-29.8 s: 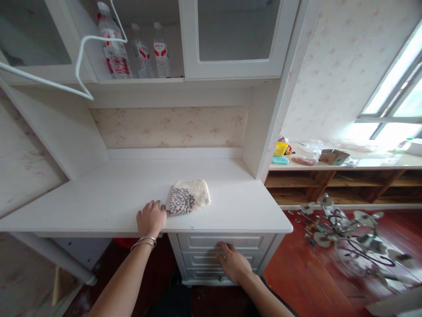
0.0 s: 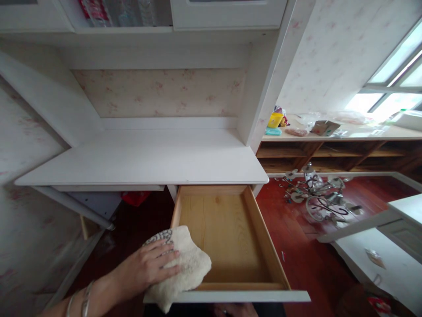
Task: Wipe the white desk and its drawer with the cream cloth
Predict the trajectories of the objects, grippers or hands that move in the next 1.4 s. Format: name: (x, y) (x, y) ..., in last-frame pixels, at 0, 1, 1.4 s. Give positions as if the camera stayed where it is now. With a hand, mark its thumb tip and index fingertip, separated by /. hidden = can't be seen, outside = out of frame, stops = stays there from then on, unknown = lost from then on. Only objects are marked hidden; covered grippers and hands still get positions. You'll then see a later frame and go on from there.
cream cloth with dark floral pattern: (178, 264) (173, 256) (170, 253)
white-fronted wooden drawer: hidden (224, 239) (220, 223)
left hand: (163, 266)/(180, 271) (141, 271)/(178, 256) (170, 277)/(193, 251)

